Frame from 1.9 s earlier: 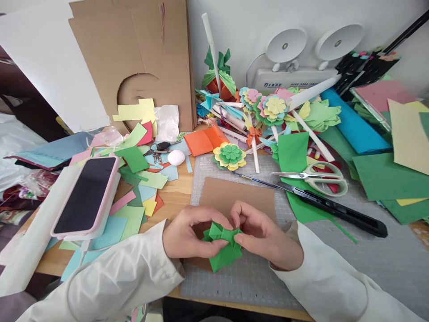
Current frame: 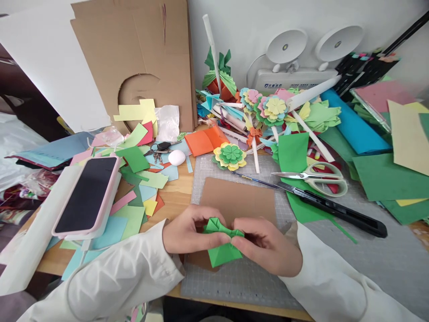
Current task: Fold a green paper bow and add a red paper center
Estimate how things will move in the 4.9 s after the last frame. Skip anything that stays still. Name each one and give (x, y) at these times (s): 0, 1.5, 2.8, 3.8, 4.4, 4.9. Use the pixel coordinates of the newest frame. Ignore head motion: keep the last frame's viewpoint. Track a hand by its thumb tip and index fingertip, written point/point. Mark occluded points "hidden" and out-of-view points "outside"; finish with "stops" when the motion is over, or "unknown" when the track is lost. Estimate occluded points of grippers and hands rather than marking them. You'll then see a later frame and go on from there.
folded green paper bow: (223, 244) (223, 220) (225, 225) (228, 217) (225, 222) (227, 227)
left hand: (230, 242)/(224, 234) (229, 225)/(225, 231) (227, 229)/(225, 233) (231, 221)/(231, 226) (231, 231)/(233, 226) (227, 225)/(226, 236)
right hand: (231, 238)/(254, 246) (229, 228)/(228, 239) (251, 219)/(240, 217) (237, 214)/(238, 222) (239, 225)/(233, 231) (234, 223)/(250, 236)

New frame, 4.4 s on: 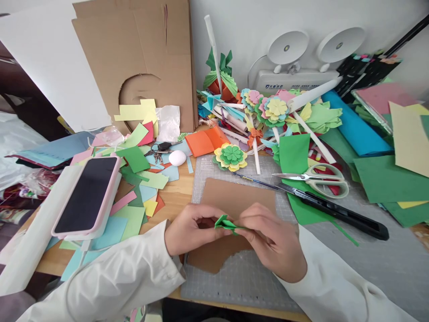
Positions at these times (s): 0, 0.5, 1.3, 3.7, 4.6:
folded green paper bow: (226, 224) (228, 228) (230, 237) (208, 198) (209, 186)
white-handled scissors: (312, 178) (312, 178) (312, 178) (344, 189) (253, 210)
left hand: (231, 233)/(234, 227) (228, 226)/(227, 237) (235, 237)/(224, 256) (213, 201)/(210, 203) (207, 193)/(209, 207)
right hand: (240, 227)/(234, 232) (235, 224)/(251, 238) (233, 217)/(249, 235) (322, 201)/(333, 202) (244, 213)/(244, 222)

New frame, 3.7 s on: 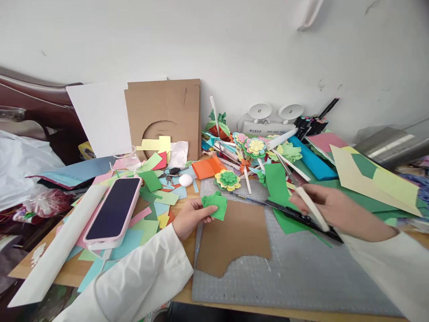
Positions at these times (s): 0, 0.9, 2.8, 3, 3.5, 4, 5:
folded green paper bow: (216, 207) (216, 197) stops
white-handled scissors: (299, 195) (248, 214) (242, 234) (241, 232) (241, 230) (241, 233) (242, 234)
right hand: (288, 202)/(297, 205) (242, 214)/(243, 226) (245, 238)/(243, 258) (244, 235)/(244, 256) (242, 231)/(246, 253) (241, 235)/(243, 254) (238, 234)/(243, 259)

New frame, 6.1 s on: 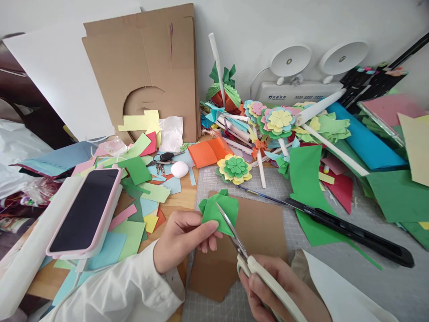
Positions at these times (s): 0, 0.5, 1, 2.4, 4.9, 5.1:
folded green paper bow: (220, 211) (220, 211) (219, 212) (211, 213) (216, 219) (217, 218)
white-handled scissors: (251, 265) (252, 266) (254, 267) (262, 262) (312, 183) (313, 185)
left hand: (218, 223)/(221, 239) (217, 223)/(221, 240) (219, 224)/(222, 241) (208, 222)/(198, 243) (205, 219)/(203, 243) (205, 219)/(207, 242)
right hand: (247, 271)/(253, 294) (244, 268)/(253, 297) (250, 271)/(252, 299) (260, 261)/(264, 297) (320, 188)/(320, 180) unknown

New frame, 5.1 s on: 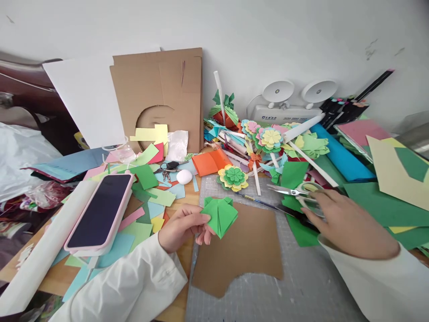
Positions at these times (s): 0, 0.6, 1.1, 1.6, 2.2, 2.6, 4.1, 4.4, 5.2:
folded green paper bow: (220, 216) (232, 239) (230, 242) (230, 245) (231, 247) (230, 246) (226, 258) (227, 258) (228, 253)
left hand: (210, 216)/(211, 236) (228, 235)/(225, 261) (230, 243)/(233, 245) (231, 250)/(235, 251) (232, 252)/(233, 255) (234, 245)/(229, 256) (232, 255)/(230, 260) (232, 244)/(232, 258) (233, 247)/(232, 256)

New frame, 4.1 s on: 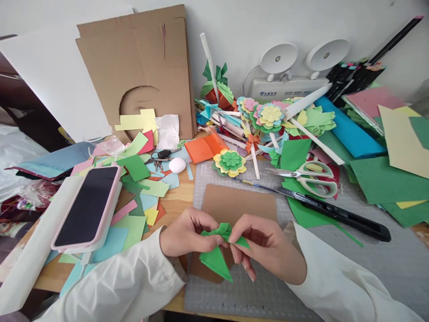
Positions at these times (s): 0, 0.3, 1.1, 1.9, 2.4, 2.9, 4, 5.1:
folded green paper bow: (221, 248) (222, 248) (223, 243) (217, 249) (222, 252) (226, 239) (224, 223) (225, 231)
left hand: (228, 244)/(226, 249) (227, 233)/(228, 247) (229, 236)/(228, 245) (231, 242)/(227, 255) (230, 240)/(224, 255) (229, 234)/(208, 249) (227, 222)/(226, 235) (230, 231)/(229, 234)
right hand: (231, 240)/(233, 245) (233, 236)/(237, 242) (229, 244)/(238, 240) (228, 240)/(242, 262) (233, 240)/(252, 264) (229, 235)/(241, 250) (237, 239)/(221, 236) (227, 237)/(238, 268)

